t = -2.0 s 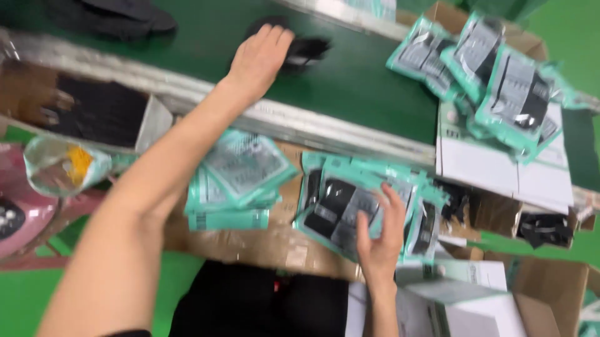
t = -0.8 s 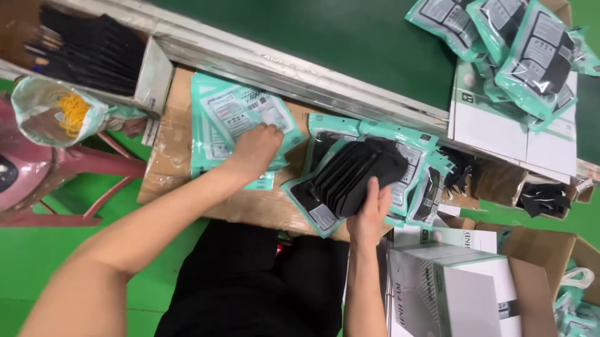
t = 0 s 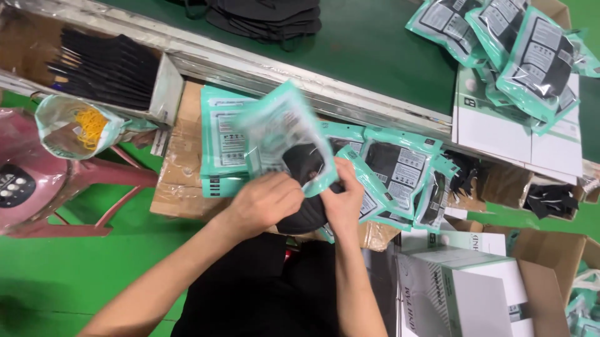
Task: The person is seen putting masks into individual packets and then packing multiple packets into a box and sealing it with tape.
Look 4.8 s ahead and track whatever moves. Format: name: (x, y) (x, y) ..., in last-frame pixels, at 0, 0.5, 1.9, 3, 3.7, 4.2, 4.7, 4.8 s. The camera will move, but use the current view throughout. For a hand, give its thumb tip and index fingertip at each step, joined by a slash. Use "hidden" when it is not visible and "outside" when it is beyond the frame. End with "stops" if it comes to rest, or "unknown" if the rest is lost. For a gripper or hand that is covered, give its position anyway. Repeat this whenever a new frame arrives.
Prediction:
stack of black masks: (304, 185) (304, 157) (361, 217) (390, 185) stops
teal mask packet: (286, 139) (274, 121) (351, 218) (400, 185) stops
stack of black masks: (258, 17) (258, 17) (258, 17) (384, 63) outside (403, 20) (374, 138) (335, 163)
teal mask packet: (225, 136) (225, 136) (225, 136) (225, 136) (225, 136) (225, 136) (246, 133) (246, 130)
left hand: (293, 195)/(290, 192) (291, 182)/(291, 176) (327, 199)/(329, 194) (320, 60)/(353, 21) (376, 31)/outside (379, 46)/outside (255, 178)/(257, 175) (256, 171)/(258, 166)
right hand: (314, 179)/(323, 167) (317, 194)/(318, 190) (359, 226)/(363, 194) (421, 72)/(434, 54) (434, 40)/outside (414, 33)/outside (390, 133)/(378, 119) (349, 151)/(342, 149)

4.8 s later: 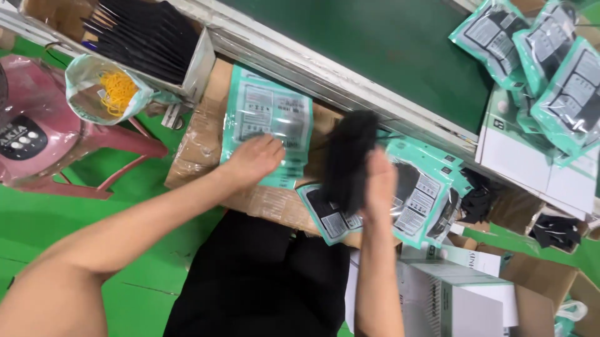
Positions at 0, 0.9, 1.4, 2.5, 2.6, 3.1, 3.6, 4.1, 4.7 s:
stack of black masks: (350, 161) (329, 175) (347, 111) (351, 175) (388, 165) (538, 158) (523, 163) stops
teal mask packet: (269, 120) (307, 120) (330, 107) (369, 179) (398, 165) (542, 161) (528, 170) stops
stack of black masks: outside outside outside outside outside outside (403, 15) (379, 23) (300, 173)
teal mask packet: hidden (268, 100) (268, 100) (268, 100) (268, 100) (268, 100) (268, 100) (268, 100) (249, 135)
left hand: (273, 162)/(275, 157) (302, 160)/(294, 142) (346, 214)/(351, 204) (350, 124)/(349, 116) (324, 56)/(331, 38) (311, 13)/outside (366, 59)/outside (305, 115)/(293, 79) (280, 149)/(276, 153)
right hand: (370, 152)/(362, 148) (348, 160)/(358, 153) (351, 171)/(351, 169) (394, 180)/(399, 178) (426, 178)/(438, 172) (517, 144)/(564, 140) (374, 44)/outside (389, 34)/(396, 26) (312, 162)/(314, 158)

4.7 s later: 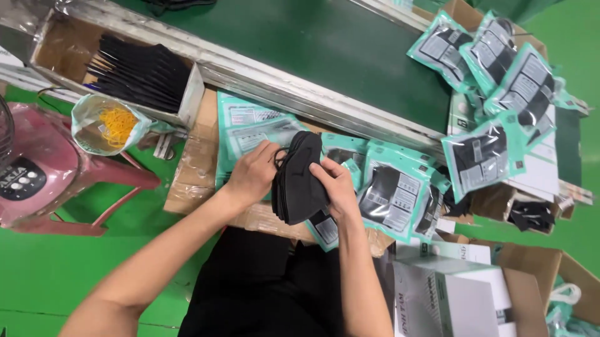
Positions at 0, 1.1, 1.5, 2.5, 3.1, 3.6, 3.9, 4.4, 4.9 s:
stack of black masks: (300, 178) (302, 180) (314, 193) (347, 200) (364, 193) (373, 207) (385, 208) (396, 210) (391, 205)
teal mask packet: (262, 140) (308, 181) (337, 188) (377, 191) (397, 187) (410, 202) (428, 201) (439, 200) (433, 196)
left hand: (282, 157)/(277, 160) (318, 211)/(317, 180) (295, 162)/(297, 155) (342, 182)/(339, 175) (353, 175)/(354, 160) (355, 176)/(358, 168) (367, 185)/(368, 180) (367, 194)/(373, 183) (366, 188)/(372, 179)
right hand: (310, 169)/(311, 166) (331, 193)/(341, 180) (373, 175)/(379, 162) (373, 187)/(373, 174) (352, 201)/(357, 190) (407, 197)/(408, 193) (397, 201)/(397, 198) (401, 207)/(396, 203) (390, 200)/(390, 199)

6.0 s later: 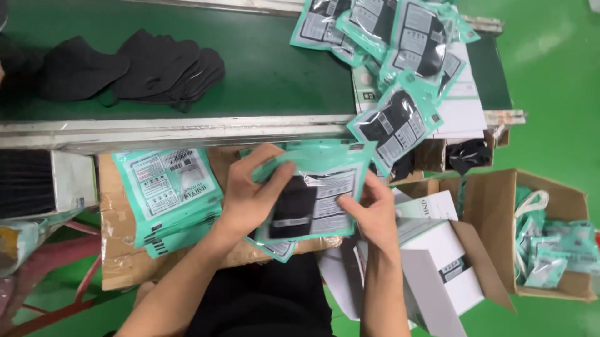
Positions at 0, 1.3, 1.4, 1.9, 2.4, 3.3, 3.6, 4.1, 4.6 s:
stack of black masks: (295, 201) (262, 245) (262, 241) (264, 220) (392, 138) (290, 197) stops
teal mask packet: (312, 192) (267, 239) (266, 231) (272, 212) (399, 133) (302, 193) stops
stack of black masks: (139, 70) (139, 70) (139, 70) (139, 70) (139, 70) (378, 42) (376, 65) (316, 75) (222, 177)
left hand: (293, 167)/(288, 162) (263, 221)/(259, 217) (263, 220)/(256, 218) (250, 192)/(244, 189) (258, 101)/(253, 79) (317, 69)/(324, 50) (324, 104)/(312, 37) (323, 87)/(281, 24) (205, 208)/(204, 202)
right hand: (340, 198)/(341, 174) (278, 226)/(278, 219) (277, 219)/(277, 216) (300, 207)/(305, 205) (428, 150)/(428, 145) (372, 119)/(403, 91) (338, 88)/(366, 38) (346, 83)/(357, 53) (306, 127)/(299, 116)

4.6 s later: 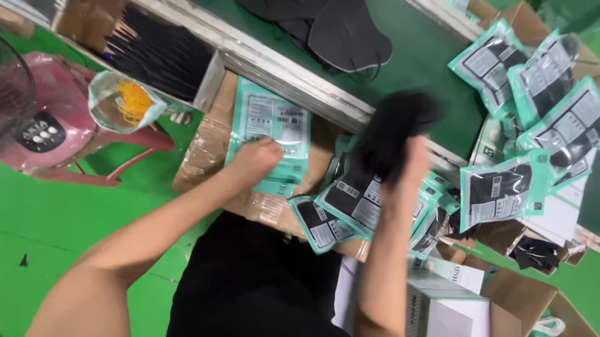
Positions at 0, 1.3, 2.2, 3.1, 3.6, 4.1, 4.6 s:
stack of black masks: (394, 136) (333, 145) (333, 178) (357, 205) (354, 210) (368, 208) (491, 207)
teal mask packet: (271, 122) (309, 110) (358, 174) (385, 203) (383, 208) (398, 201) (520, 224)
left hand: (272, 161)/(274, 156) (315, 160)/(316, 150) (340, 139)/(341, 136) (358, 171)/(363, 167) (369, 184)/(373, 177) (391, 194)/(394, 185) (411, 135)/(430, 105)
right hand: (413, 137)/(409, 125) (339, 181)/(338, 186) (416, 206)/(430, 202) (422, 194)/(417, 192) (411, 198)/(404, 194) (408, 205)/(401, 202) (515, 226)/(533, 234)

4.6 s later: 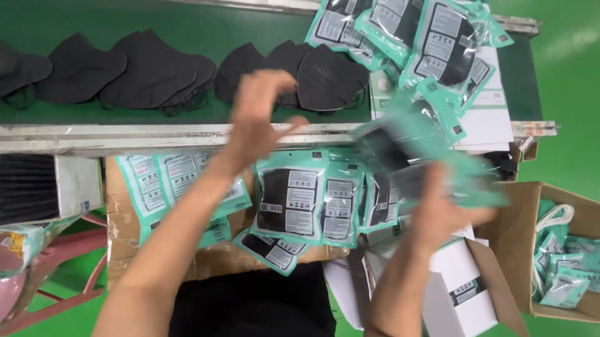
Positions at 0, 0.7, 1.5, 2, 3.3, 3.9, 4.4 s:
teal mask packet: (427, 161) (470, 101) stops
stack of black masks: (298, 75) (310, 64) (355, 95) (319, 95) (165, 60) (165, 60) (229, 72)
left hand: (299, 129)/(295, 96) (292, 86)/(296, 70) (301, 49)/(300, 43) (308, 112)/(291, 44) outside (192, 123)/(193, 96) (230, 129)/(220, 87)
right hand: (428, 163)/(449, 160) (414, 112)/(439, 81) (365, 95)/(370, 84) (307, 104)/(361, 36) outside (282, 109)/(302, 100) (283, 101)/(303, 63)

